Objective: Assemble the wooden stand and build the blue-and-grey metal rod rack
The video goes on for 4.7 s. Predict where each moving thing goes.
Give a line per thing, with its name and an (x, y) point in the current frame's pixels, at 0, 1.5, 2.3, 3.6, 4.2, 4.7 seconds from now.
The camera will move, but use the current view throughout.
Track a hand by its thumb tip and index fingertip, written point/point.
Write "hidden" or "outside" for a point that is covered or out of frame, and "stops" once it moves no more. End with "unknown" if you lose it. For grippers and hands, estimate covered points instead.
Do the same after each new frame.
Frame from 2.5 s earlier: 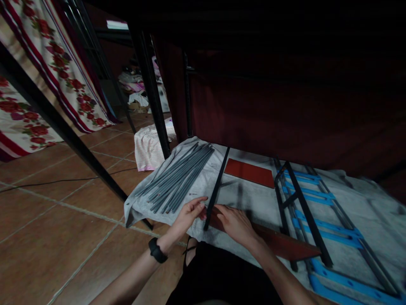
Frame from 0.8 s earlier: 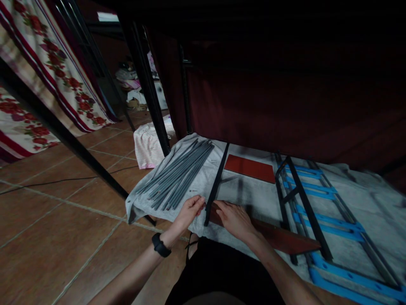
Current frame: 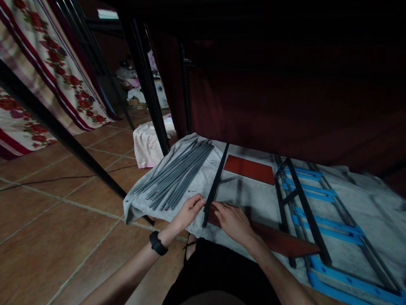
left hand: (207, 201)/(202, 209) (206, 203)/(204, 209) (204, 220)/(205, 222) (203, 222)/(206, 217) (206, 203)/(205, 207) (196, 198)/(199, 197)
right hand: (218, 212)/(210, 206) (217, 213)/(210, 207) (216, 214)/(205, 201) (216, 212)/(205, 201) (217, 213)/(210, 198) (228, 218)/(221, 206)

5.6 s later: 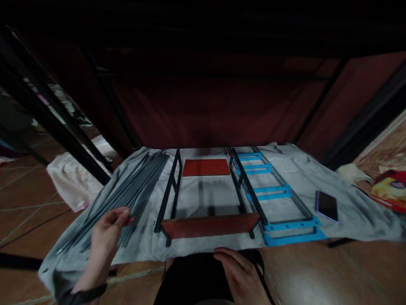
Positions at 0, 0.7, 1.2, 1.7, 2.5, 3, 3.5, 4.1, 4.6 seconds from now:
small metal hex key: (129, 214) (287, 236) (270, 213) (270, 212) (268, 210) hidden hidden hidden hidden
left hand: (133, 211)/(131, 211) (267, 233)/(265, 217) (261, 224)/(263, 204) (262, 224)/(261, 204) (259, 221)/(260, 203) (255, 214)/(258, 213) (255, 214)/(258, 214) (255, 216)/(262, 205) (254, 216)/(261, 205)
right hand: (229, 266)/(211, 257) (291, 238)/(284, 236) (276, 211)/(270, 210) (275, 210)/(270, 210) (269, 210)/(264, 209) (269, 210)/(264, 210) (267, 205)/(264, 218) stops

